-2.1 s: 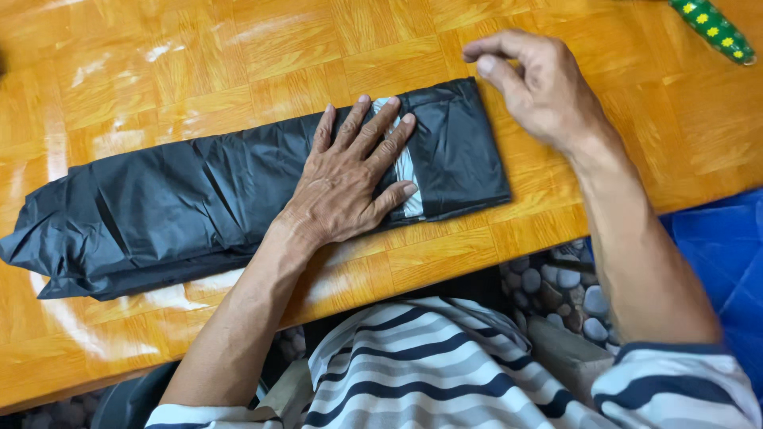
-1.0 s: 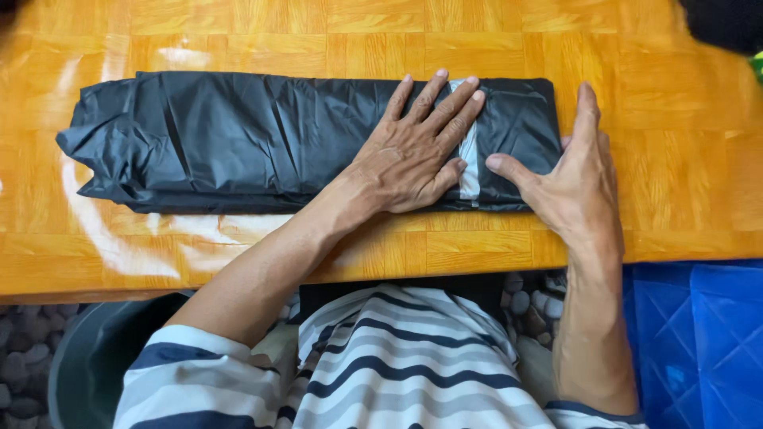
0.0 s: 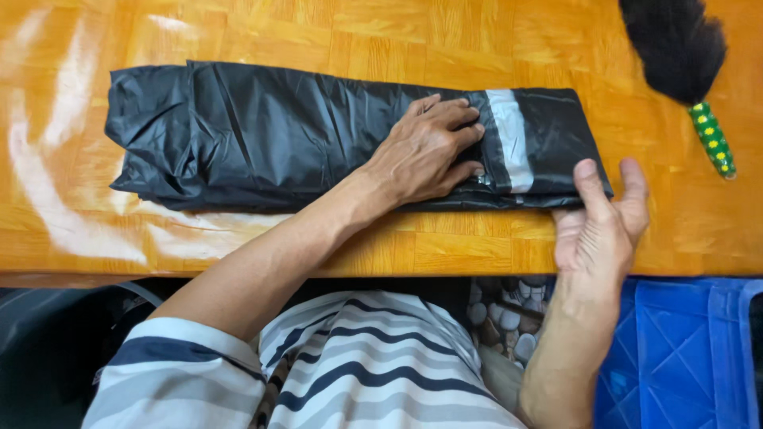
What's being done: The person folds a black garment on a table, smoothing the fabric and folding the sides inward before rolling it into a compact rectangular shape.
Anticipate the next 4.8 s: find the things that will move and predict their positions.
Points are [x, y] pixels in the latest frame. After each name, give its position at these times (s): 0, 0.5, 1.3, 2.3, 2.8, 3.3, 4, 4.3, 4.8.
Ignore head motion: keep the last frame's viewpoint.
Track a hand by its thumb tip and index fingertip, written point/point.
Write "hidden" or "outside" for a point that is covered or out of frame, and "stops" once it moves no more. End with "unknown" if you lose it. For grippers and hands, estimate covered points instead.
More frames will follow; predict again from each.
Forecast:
black garment with reflective stripe: [352, 143] [356, 151] [328, 138] [298, 136] [305, 145] [304, 143] [302, 144] [304, 143] [298, 140]
left hand: [479, 174]/[483, 136] [473, 158]/[468, 126] [428, 68]/[444, 66] [382, 89]/[369, 83] [355, 154]/[331, 99] [356, 177]/[360, 104] [393, 200]/[379, 132] stops
right hand: [574, 157]/[624, 147] [502, 175]/[565, 158] [472, 205]/[485, 166] [416, 66]/[421, 60] [435, 90]/[429, 86] [379, 93]/[401, 95] [358, 102]/[389, 85] [379, 76]/[382, 84] [372, 68]/[369, 47]

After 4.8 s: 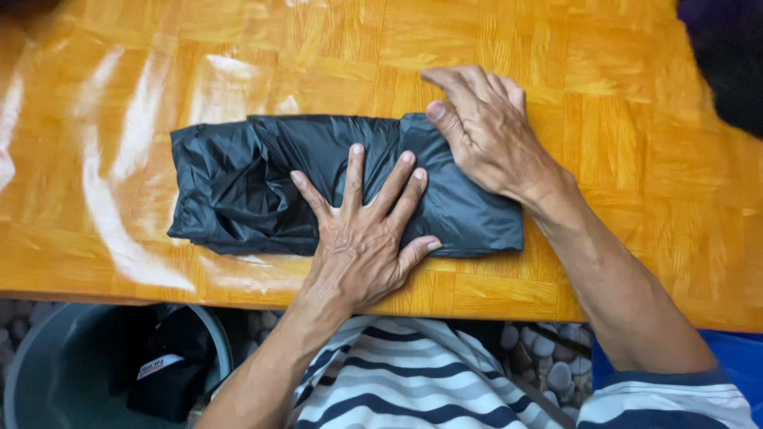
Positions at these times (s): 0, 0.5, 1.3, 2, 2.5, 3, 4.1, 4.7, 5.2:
black garment with reflective stripe: [348, 185] [348, 185] [359, 189] [368, 185] [364, 184] [359, 185] [368, 174] [375, 164] [404, 179]
left hand: [441, 251]/[427, 181] [443, 249]/[430, 181] [448, 248]/[418, 177] [349, 196]/[279, 143] [350, 205]/[276, 133] [401, 262]/[427, 214] [307, 144]/[179, 105] [299, 126]/[247, 110] [292, 167]/[298, 88]
right hand: [426, 120]/[421, 94] [421, 199]/[428, 130] [413, 164]/[408, 138] [409, 166]/[410, 140] [408, 161]/[411, 134] [407, 167]/[412, 136] [421, 162]/[409, 125] stops

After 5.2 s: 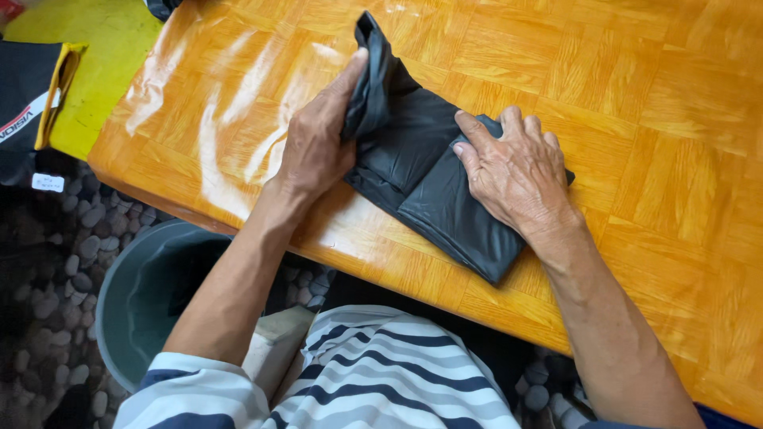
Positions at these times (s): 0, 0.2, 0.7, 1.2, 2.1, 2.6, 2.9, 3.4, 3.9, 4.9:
black garment with reflective stripe: [439, 167] [440, 170] [444, 169] [431, 169] [443, 173] [439, 152] [434, 153] [440, 155] [467, 166] [466, 174]
left hand: [345, 134]/[361, 64] [375, 137]/[407, 112] [399, 157]/[419, 133] [409, 198]/[435, 146] [407, 153]/[392, 61] [421, 127]/[425, 20] [423, 125]/[412, 72] [417, 104]/[432, 72] [441, 126]/[479, 79] [454, 220]/[464, 146]
right hand: [459, 156]/[460, 122] [457, 156]/[458, 120] [456, 158]/[457, 117] [460, 162]/[429, 125] [455, 163]/[434, 125] [434, 166]/[437, 162] [423, 202]/[429, 162] [420, 209]/[432, 168] [420, 205]/[440, 177] [434, 225]/[491, 211]

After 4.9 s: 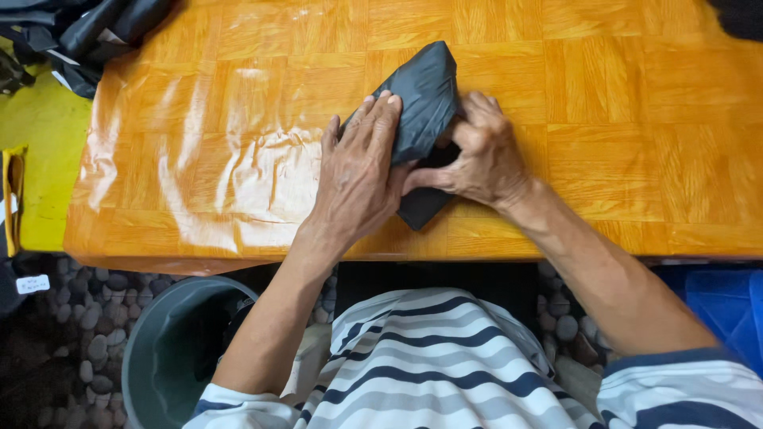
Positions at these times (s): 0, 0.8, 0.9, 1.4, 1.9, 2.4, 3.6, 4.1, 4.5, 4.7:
black garment with reflective stripe: [411, 131] [417, 143] [418, 146] [390, 137] [386, 141] [376, 129] [383, 143] [380, 148] [366, 147] [363, 147]
left hand: [417, 177]/[399, 106] [411, 161]/[421, 129] [412, 162]/[423, 131] [327, 124]/[308, 34] [366, 134]/[358, 60] [303, 88]/[257, 42] [285, 110]/[295, 65] [291, 122]/[300, 63] [276, 118]/[291, 91] [283, 112]/[293, 75]
right hand: [400, 186]/[446, 156] [428, 113]/[443, 120] [429, 101]/[457, 122] [422, 142]/[415, 101] [380, 150]/[388, 102] [384, 149]/[394, 101] [381, 152]/[388, 101] [338, 103]/[344, 92] [322, 112]/[299, 93] [326, 114]/[299, 92]

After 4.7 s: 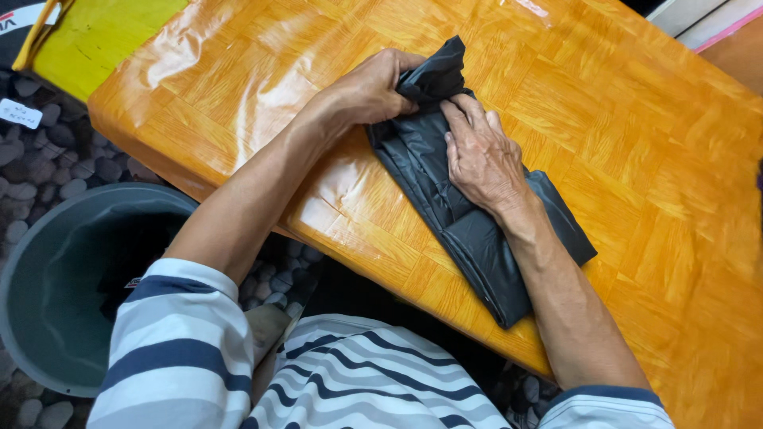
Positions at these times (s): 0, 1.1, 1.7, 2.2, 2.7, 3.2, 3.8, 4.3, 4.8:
black garment with reflective stripe: [465, 193] [468, 183] [478, 192] [484, 205] [480, 205] [484, 207] [480, 204] [475, 205] [482, 193]
left hand: [413, 116]/[447, 92] [395, 126]/[384, 100] [388, 137]/[427, 97] [392, 139]/[436, 133] [407, 150]/[432, 132] [417, 148]/[430, 137] [454, 138]/[418, 99] [455, 152]/[437, 127] [455, 134]/[447, 97]
right hand: [453, 145]/[442, 110] [459, 142]/[452, 98] [474, 119]/[497, 69] [463, 111]/[457, 96] [466, 128]/[476, 131] [462, 140]/[457, 117] [457, 140]/[462, 128] [588, 124]/[582, 120] [471, 336]/[498, 229]

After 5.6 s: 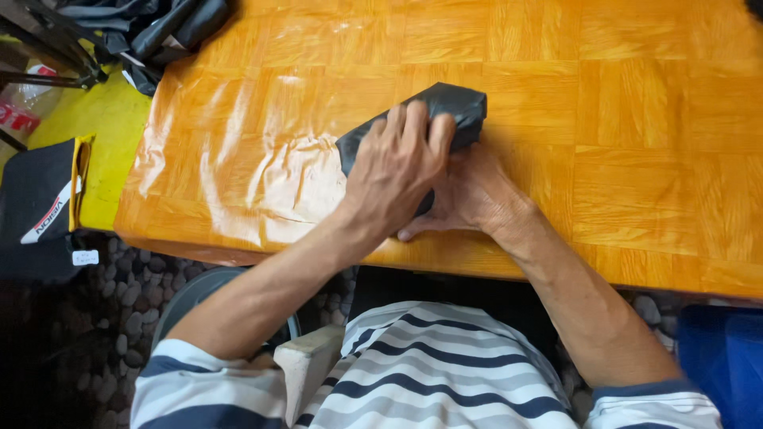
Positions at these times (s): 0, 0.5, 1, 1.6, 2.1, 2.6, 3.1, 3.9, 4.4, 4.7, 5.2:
black garment with reflective stripe: [415, 143] [411, 147] [410, 149] [411, 154] [404, 156] [400, 156] [406, 156] [399, 152] [405, 151] [375, 157] [382, 100]
left hand: [410, 134]/[427, 135] [414, 154]/[416, 162] [436, 175]/[427, 182] [413, 211]/[421, 171] [403, 196]/[413, 184] [395, 216]/[402, 180] [396, 207]/[413, 193] [398, 229]/[418, 214] [408, 249]/[416, 220] [367, 169]/[339, 87] [414, 147]/[357, 114]
right hand: [405, 244]/[423, 173] [431, 230]/[431, 182] [443, 217]/[455, 147] [459, 195]/[452, 149] [466, 174]/[460, 169] [461, 164]/[458, 157] [470, 170]/[475, 178] [483, 113]/[491, 140] [436, 153]/[461, 124] [391, 147]/[397, 93] [398, 82]/[433, 53]

